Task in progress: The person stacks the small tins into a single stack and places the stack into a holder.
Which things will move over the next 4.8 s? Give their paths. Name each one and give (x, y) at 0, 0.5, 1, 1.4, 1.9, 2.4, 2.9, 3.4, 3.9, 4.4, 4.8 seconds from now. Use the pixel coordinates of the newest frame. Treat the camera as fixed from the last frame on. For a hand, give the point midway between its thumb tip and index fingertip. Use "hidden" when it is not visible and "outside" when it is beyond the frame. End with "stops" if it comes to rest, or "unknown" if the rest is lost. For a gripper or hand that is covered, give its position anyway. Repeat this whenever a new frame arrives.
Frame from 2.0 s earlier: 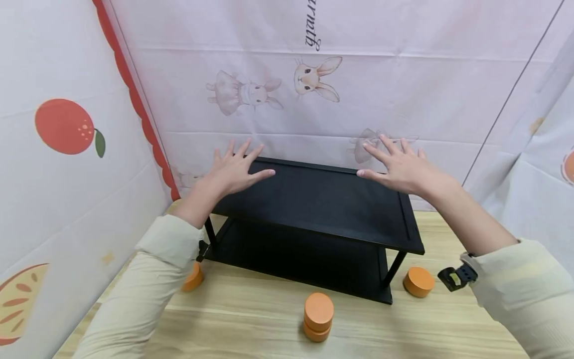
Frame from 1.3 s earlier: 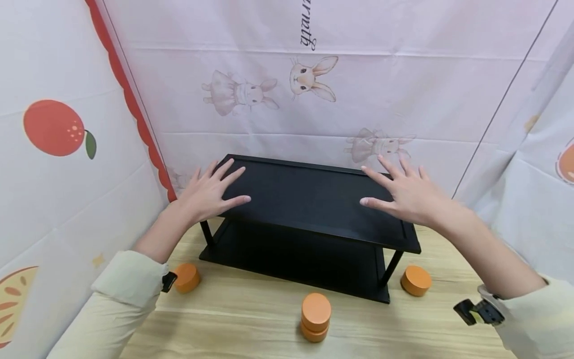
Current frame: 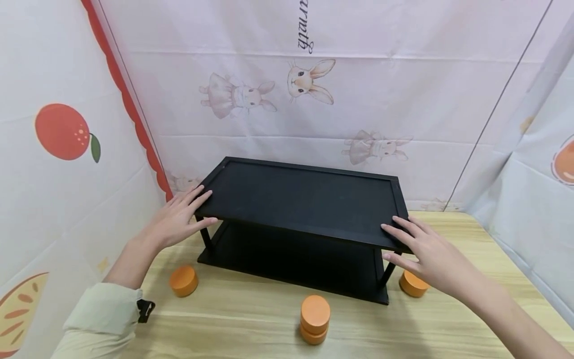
right hand: (378, 241) (380, 239) (382, 240) (381, 241) (381, 239) (382, 236) (383, 234) (384, 232) stops

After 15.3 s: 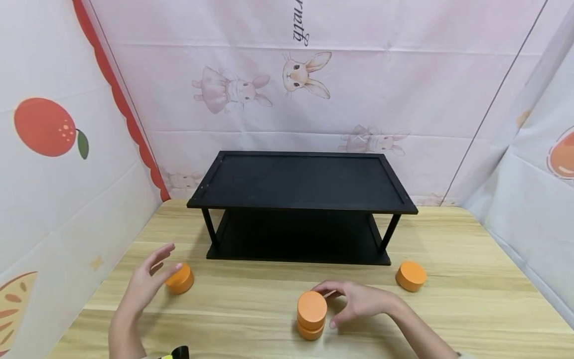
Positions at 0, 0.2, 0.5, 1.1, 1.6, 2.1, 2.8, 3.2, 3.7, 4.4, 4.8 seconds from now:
left hand: (173, 252) (173, 260) (173, 267) (174, 273) (173, 276) stops
right hand: (316, 308) (313, 309) (312, 311) (309, 314) (309, 318) (308, 317) (310, 320) (311, 317) (310, 314) stops

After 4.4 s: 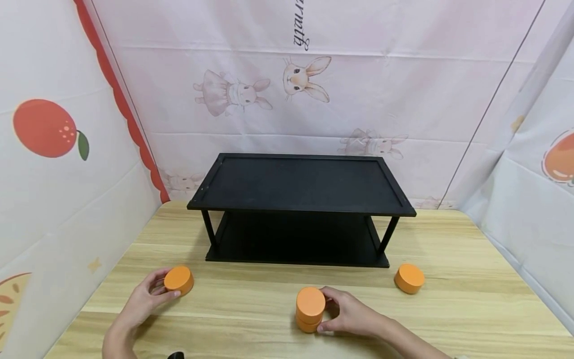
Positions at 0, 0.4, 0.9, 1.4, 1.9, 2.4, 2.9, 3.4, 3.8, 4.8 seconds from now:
round orange tin: (178, 280) (179, 280) (179, 280) (182, 280) (190, 280) (197, 277) (208, 275) (213, 275) (214, 275) (224, 272)
left hand: (173, 279) (173, 280) (173, 281) (176, 280) (185, 278) (192, 275) (202, 273) (207, 274) (209, 274) (219, 271)

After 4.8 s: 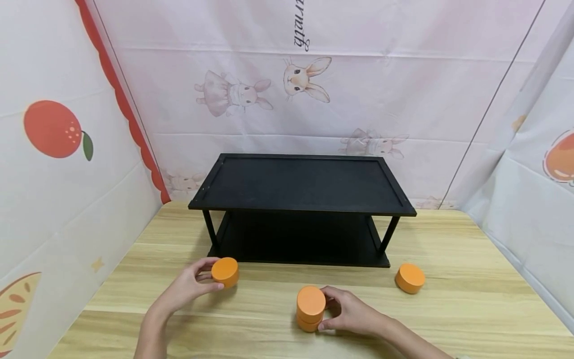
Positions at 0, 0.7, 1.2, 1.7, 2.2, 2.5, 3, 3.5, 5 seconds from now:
round orange tin: (224, 272) (233, 273) (237, 274) (242, 275) (246, 275) (249, 275) (254, 275) (259, 273) (274, 276)
left hand: (219, 271) (226, 272) (231, 272) (235, 274) (240, 274) (244, 274) (248, 275) (252, 272) (268, 274)

